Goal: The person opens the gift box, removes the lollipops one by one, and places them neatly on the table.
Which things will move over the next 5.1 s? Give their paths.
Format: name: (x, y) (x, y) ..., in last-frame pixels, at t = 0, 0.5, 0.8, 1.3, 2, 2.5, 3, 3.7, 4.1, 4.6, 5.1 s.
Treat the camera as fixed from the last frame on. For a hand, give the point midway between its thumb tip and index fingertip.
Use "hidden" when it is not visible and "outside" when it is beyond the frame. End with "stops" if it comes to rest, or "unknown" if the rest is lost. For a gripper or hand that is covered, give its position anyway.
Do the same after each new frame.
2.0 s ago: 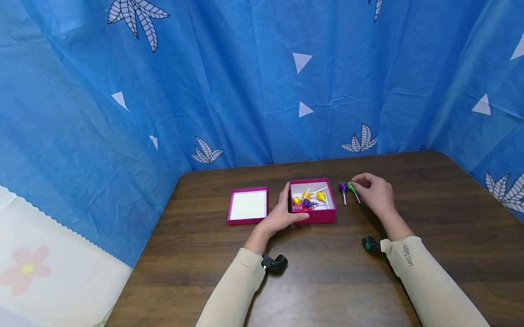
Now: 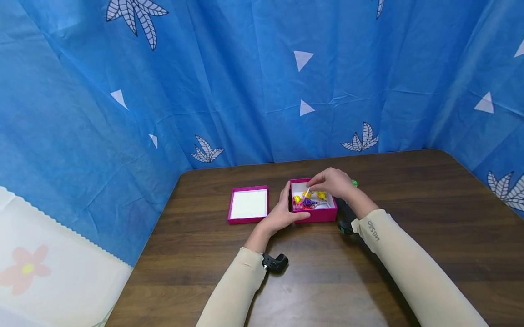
pink lollipop: (300, 205) (300, 206) (300, 205) (302, 200) (316, 181) (334, 176) (348, 176) (361, 178) (367, 182) (368, 185) (368, 186)
right hand: (309, 189) (311, 191) (312, 190) (314, 185) (335, 168) (356, 167) (371, 175) (380, 181) (382, 185) (380, 191) (381, 197)

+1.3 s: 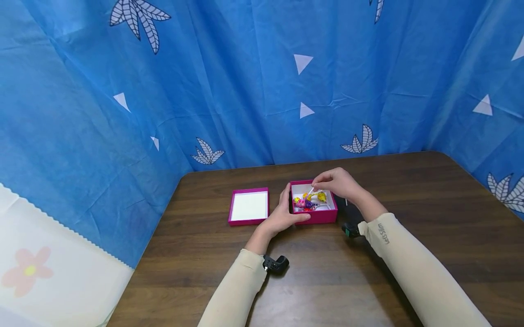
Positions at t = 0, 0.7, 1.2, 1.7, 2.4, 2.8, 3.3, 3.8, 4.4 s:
pink lollipop: (302, 202) (316, 182) (333, 177) (348, 177) (360, 179) (366, 183) (367, 187) stops
right hand: (314, 186) (335, 169) (356, 168) (371, 176) (380, 182) (381, 187) (380, 193) (381, 199) (376, 203)

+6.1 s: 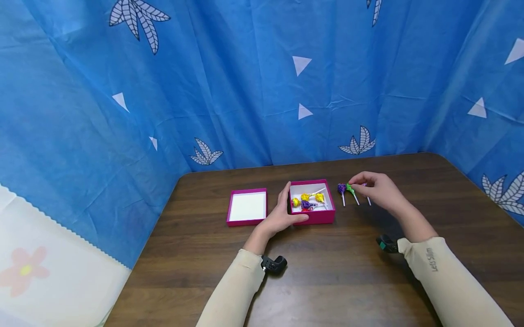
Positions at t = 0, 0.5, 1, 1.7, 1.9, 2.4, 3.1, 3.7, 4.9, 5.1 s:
purple lollipop: (306, 205) (306, 205) (306, 205) (306, 205) (306, 205) (306, 205) (306, 205) (306, 204) (311, 187) (318, 185)
right hand: (353, 186) (332, 188) (313, 192) (305, 199) (306, 201) (304, 207) (304, 208) (302, 206) (310, 187) (317, 185)

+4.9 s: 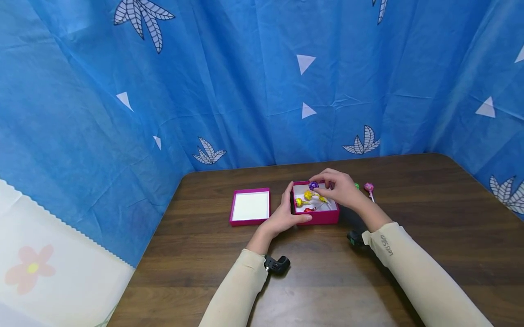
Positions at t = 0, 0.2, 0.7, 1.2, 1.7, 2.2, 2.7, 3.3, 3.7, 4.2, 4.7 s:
purple lollipop: (314, 186) (322, 184) (337, 184) (356, 180) (370, 178) (380, 180) (380, 185) stops
right hand: (314, 187) (320, 185) (337, 182) (356, 177) (374, 174) (383, 176) (385, 181) stops

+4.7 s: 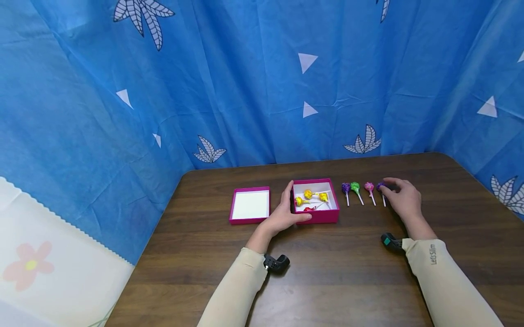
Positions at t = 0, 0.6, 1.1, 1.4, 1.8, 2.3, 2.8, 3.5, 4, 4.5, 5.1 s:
right hand: (386, 182) (383, 170) (359, 168) (343, 174) (329, 184) (319, 190) (308, 199) (306, 210) stops

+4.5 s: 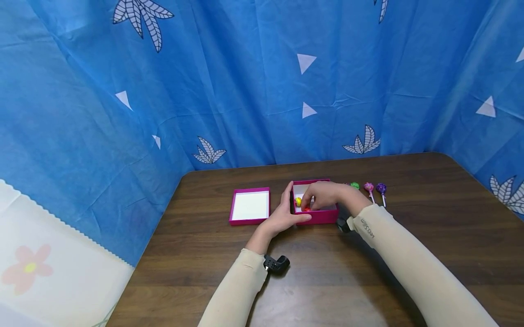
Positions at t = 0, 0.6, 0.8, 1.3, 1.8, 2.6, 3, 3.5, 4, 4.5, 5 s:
red lollipop: (306, 209) (306, 207) (305, 205) (303, 192) (312, 185) (341, 176) (358, 171) (373, 169) (385, 174) (390, 180) (393, 188)
right hand: (306, 213) (305, 211) (304, 208) (301, 193) (312, 185) (341, 173) (360, 166) (377, 162) (389, 167) (394, 175) (397, 182)

